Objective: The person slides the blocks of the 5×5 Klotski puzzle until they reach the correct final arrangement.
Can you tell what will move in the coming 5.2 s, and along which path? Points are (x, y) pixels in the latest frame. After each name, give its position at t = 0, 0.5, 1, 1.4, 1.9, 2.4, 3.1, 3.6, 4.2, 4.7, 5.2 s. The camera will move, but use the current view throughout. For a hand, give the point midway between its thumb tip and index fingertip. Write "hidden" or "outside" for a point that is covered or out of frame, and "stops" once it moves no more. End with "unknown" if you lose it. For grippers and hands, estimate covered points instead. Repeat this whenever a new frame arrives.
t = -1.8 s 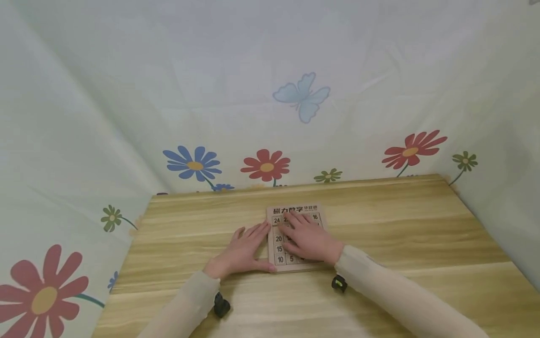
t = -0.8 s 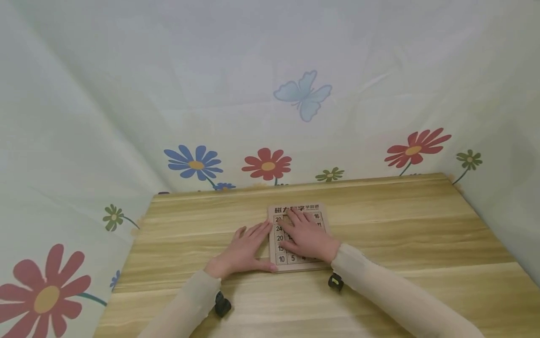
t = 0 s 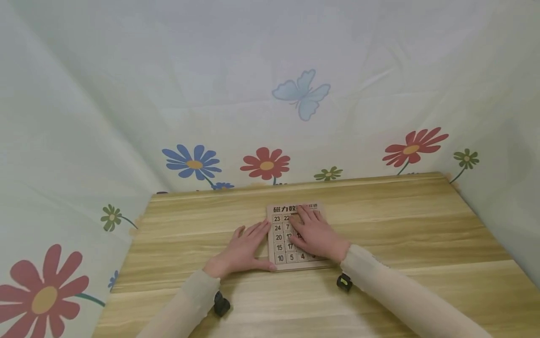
wooden number tile 2: hidden (324, 254) (324, 254) (324, 254) (324, 254) (324, 254) (324, 254) (324, 254) (322, 243) stops
right hand: (284, 225) (297, 223) (307, 221) (300, 223) (308, 226) (314, 238) (318, 247) (317, 241) (321, 249) (317, 261) (303, 263)

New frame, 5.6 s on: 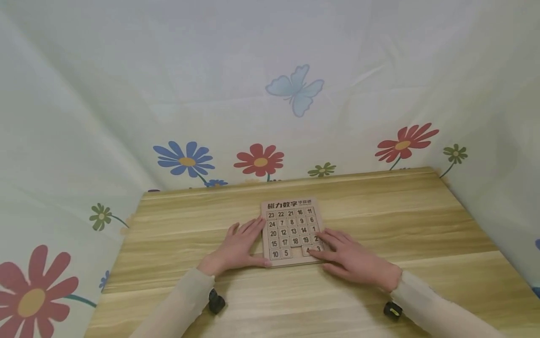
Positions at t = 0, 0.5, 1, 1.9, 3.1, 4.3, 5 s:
wooden number tile 5: (286, 253) (287, 254) (297, 251) hidden hidden hidden hidden
wooden number tile 15: (274, 243) (274, 243) (274, 243) (275, 245) (275, 255) stops
right hand: (308, 257) (288, 261) (286, 260) (275, 250) (273, 242) (264, 229) (272, 225)

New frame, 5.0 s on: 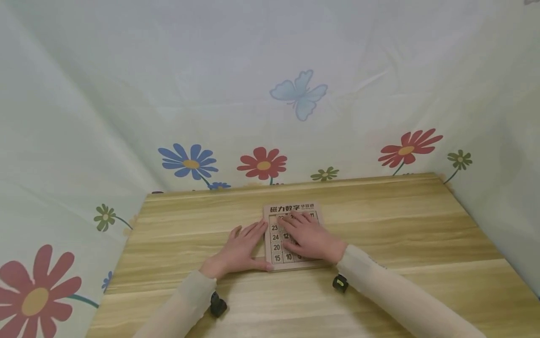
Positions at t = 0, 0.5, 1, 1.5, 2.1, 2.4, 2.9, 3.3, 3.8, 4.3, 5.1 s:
right hand: (274, 228) (282, 228) (276, 230) (292, 227) (299, 227) (295, 228) (305, 235) (303, 229) (312, 237) (313, 243) (318, 257)

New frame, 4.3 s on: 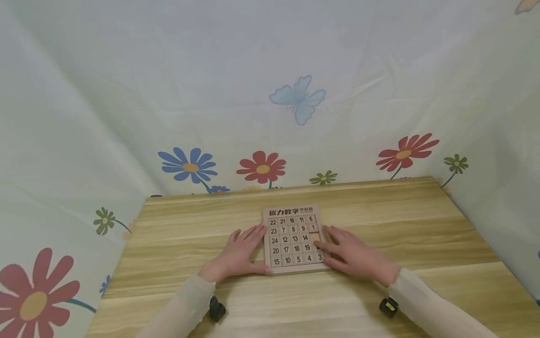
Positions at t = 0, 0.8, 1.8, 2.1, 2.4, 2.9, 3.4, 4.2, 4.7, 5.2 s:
wooden number tile 3: (320, 257) (320, 257) (317, 246) (317, 246) hidden hidden hidden hidden hidden hidden
wooden number tile 10: (288, 261) (288, 261) (288, 261) (288, 261) (288, 261) (288, 261) (299, 260) hidden hidden hidden
wooden number tile 15: (277, 262) (277, 262) (277, 262) (277, 262) (277, 262) (277, 262) (277, 262) (288, 260) stops
wooden number tile 20: (276, 251) (276, 251) (276, 251) (276, 251) (276, 251) (276, 251) (276, 251) (276, 251) (276, 251) (277, 262)
right hand: (312, 246) (317, 260) (319, 262) (308, 261) (303, 263) (300, 262) (302, 262) (292, 263) (273, 253) (273, 251)

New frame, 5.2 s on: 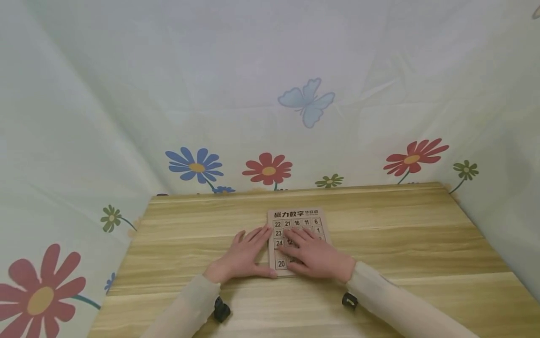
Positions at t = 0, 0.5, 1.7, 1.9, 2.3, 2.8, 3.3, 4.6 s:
right hand: (277, 253) (277, 256) (274, 236) (278, 241) (278, 232) (290, 227) (289, 228) (303, 230)

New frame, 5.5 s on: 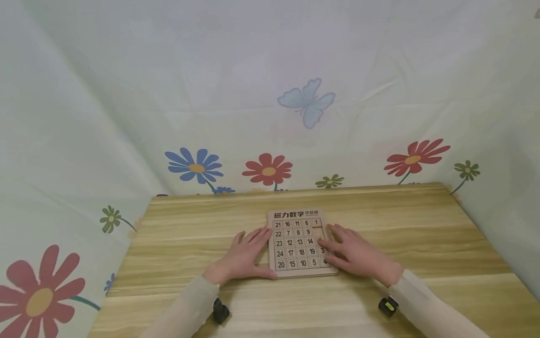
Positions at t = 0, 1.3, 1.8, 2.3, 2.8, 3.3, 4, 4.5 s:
wooden number tile 4: (325, 261) (325, 261) (323, 251) stops
wooden number tile 5: hidden (314, 263) (314, 263) (319, 263) (322, 262) (325, 261) hidden hidden
wooden number tile 10: (303, 263) (303, 263) (303, 263) (303, 263) (303, 263) (315, 262) (315, 263) hidden
wooden number tile 15: (292, 264) (292, 264) (292, 264) (292, 264) (292, 264) (292, 264) (303, 263) hidden
right hand: (315, 245) (320, 252) (322, 255) (321, 266) (311, 268) (315, 267) (302, 270) (281, 273)

